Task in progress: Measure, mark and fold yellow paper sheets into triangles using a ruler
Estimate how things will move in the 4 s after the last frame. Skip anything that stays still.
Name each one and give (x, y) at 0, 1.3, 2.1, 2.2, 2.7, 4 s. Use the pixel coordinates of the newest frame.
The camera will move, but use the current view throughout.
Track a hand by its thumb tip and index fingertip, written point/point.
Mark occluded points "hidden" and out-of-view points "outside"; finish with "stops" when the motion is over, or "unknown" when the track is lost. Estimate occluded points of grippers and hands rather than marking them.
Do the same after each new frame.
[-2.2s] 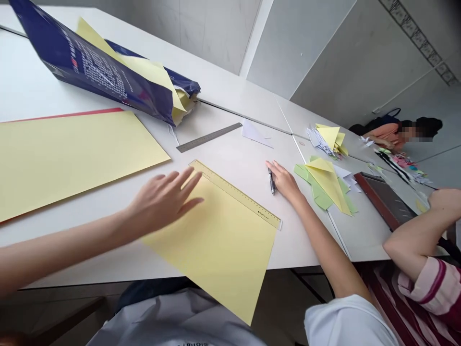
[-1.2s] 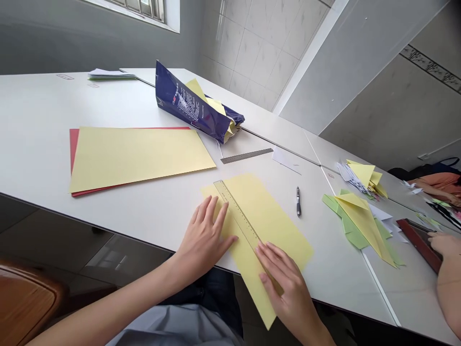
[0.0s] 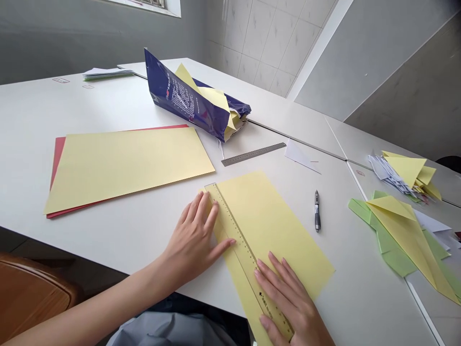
clear plastic ruler: (241, 252) (253, 245) (260, 233) (259, 233) (256, 230) (254, 237)
left hand: (235, 242)/(218, 207) (248, 232)/(230, 196) (261, 235)/(240, 198) (261, 236)/(239, 198) (260, 233)/(240, 199) (253, 235)/(233, 191)
right hand: (265, 310)/(254, 273) (292, 325)/(285, 262) (291, 330)/(287, 258) (291, 329)/(288, 258) unknown

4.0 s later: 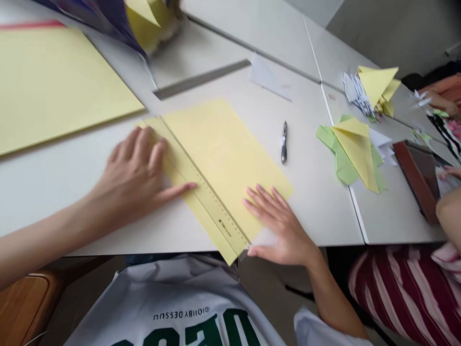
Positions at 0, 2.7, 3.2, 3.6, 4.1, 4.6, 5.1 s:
yellow paper sheet: (218, 173) (218, 173) (218, 173) (218, 173) (218, 173) (218, 173) (217, 184)
clear plastic ruler: (198, 188) (193, 174) (195, 173) (194, 179) (197, 193) (195, 194) (191, 198)
right hand: (246, 254)/(242, 201) (248, 249)/(243, 203) (248, 249)/(242, 202) (247, 249)/(242, 204) (241, 252)/(234, 208) (239, 136)/(239, 127) (216, 107)/(220, 109)

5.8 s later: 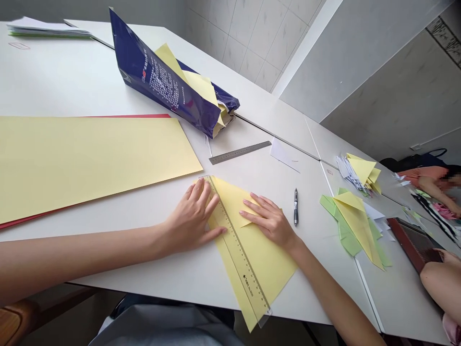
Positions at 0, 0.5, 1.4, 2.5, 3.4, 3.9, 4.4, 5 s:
left hand: (227, 229)/(217, 198) (227, 228)/(229, 197) (227, 226)/(229, 199) (227, 223)/(230, 196) (226, 228)/(221, 203) (227, 228)/(224, 201) (227, 229)/(219, 194) (226, 226)/(220, 196)
right hand: (257, 217)/(239, 214) (255, 218)/(239, 217) (257, 225)/(241, 220) (252, 217)/(254, 201) (216, 189)/(211, 177) (219, 191)/(212, 177) unknown

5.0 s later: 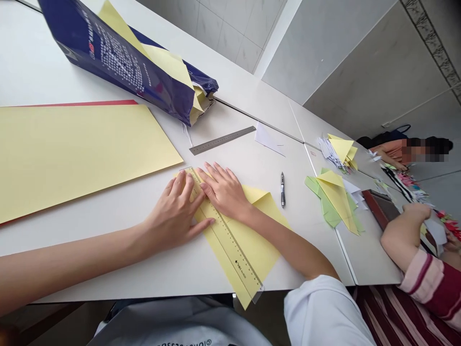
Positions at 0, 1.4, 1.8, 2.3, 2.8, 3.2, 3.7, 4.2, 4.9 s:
yellow paper sheet: (239, 235) (235, 227) (237, 227) (236, 231) (243, 226) (239, 219) (236, 219) (235, 218) (211, 210)
clear plastic ruler: (222, 234) (221, 232) (221, 233) (204, 244) (212, 236) (203, 232) (147, 255) stops
left hand: (213, 218)/(204, 189) (215, 218)/(212, 185) (215, 218)/(211, 186) (196, 224)/(189, 190) (220, 208)/(227, 189) (214, 211)/(216, 176) (204, 206)/(196, 167) (235, 198)/(245, 180) (219, 185)/(230, 172)
right hand: (201, 186)/(197, 170) (257, 201)/(266, 192) (255, 201)/(259, 183) (245, 208)/(243, 189) (210, 205)/(215, 178) (242, 197)/(253, 179) (252, 197)/(260, 180) (253, 183)/(253, 170) (261, 183)/(266, 182)

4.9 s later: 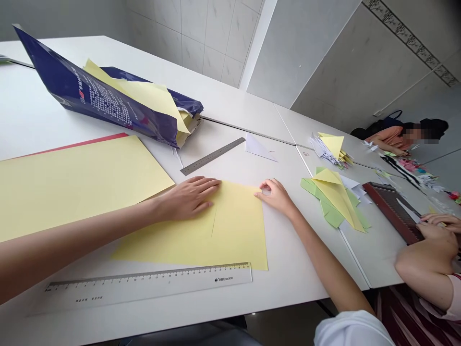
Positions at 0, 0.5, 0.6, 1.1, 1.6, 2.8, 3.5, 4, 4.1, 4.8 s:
left hand: (213, 203)/(223, 188) (215, 198)/(216, 185) (215, 199)/(215, 185) (217, 198)/(217, 184) (223, 205)/(218, 179) (222, 206)/(221, 179) (229, 210)/(221, 179) stops
right hand: (256, 193)/(261, 192) (249, 196)/(232, 187) (251, 201)/(229, 193) (245, 207)/(226, 202) (244, 209)/(226, 204) (238, 213)/(224, 204) stops

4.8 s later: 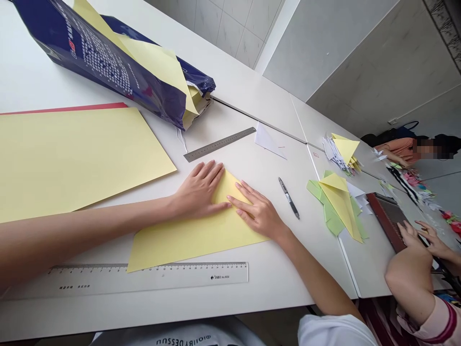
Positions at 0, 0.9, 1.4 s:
right hand: (239, 209)/(227, 199) (217, 178)/(226, 164) (255, 209)/(257, 191)

